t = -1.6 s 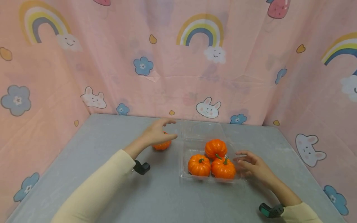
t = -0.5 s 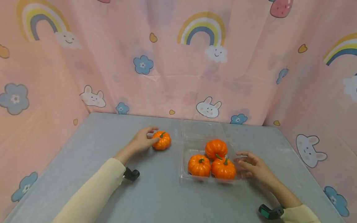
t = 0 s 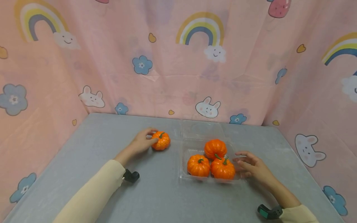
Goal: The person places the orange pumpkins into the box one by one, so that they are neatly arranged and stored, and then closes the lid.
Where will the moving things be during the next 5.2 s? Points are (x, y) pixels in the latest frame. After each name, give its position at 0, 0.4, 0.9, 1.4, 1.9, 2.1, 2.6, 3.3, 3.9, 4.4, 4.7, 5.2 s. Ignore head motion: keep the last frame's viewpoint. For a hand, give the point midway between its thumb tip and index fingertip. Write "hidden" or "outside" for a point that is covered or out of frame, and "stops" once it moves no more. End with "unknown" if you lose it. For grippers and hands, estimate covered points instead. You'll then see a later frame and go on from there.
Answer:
small orange pumpkin: (161, 141) (162, 141) (164, 139) (170, 136) (180, 135) (185, 135) (193, 138) (197, 144) stops
left hand: (164, 134) (164, 135) (167, 133) (173, 130) (183, 130) (188, 130) (197, 134) (201, 140) (201, 142) stops

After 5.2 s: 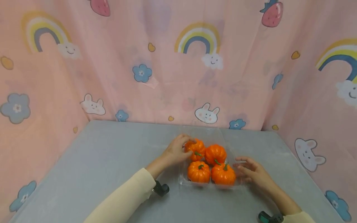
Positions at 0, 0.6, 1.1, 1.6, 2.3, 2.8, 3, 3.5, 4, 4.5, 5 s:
small orange pumpkin: (196, 150) (196, 149) (187, 148) stops
left hand: (198, 147) (196, 142) (188, 135) (187, 139) (188, 138) (188, 137) (188, 138) (186, 140) (185, 143) (186, 146) (186, 146)
right hand: (241, 162) (240, 161) (241, 162) (241, 162) (241, 162) (244, 166) (243, 169) (242, 170) (244, 168) (249, 166) (251, 166)

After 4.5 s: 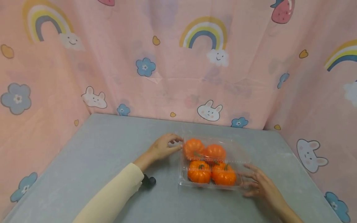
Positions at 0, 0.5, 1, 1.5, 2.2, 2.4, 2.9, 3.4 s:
clear plastic clamshell box: (211, 162) (211, 162) (211, 163) (210, 167) (209, 169) (209, 169) (209, 166) (209, 165)
left hand: (188, 143) (188, 144) (187, 150) (189, 165) (189, 173) (189, 174) (188, 168) (186, 168)
right hand: (251, 166) (253, 166) (249, 171) (248, 172) (246, 173) stops

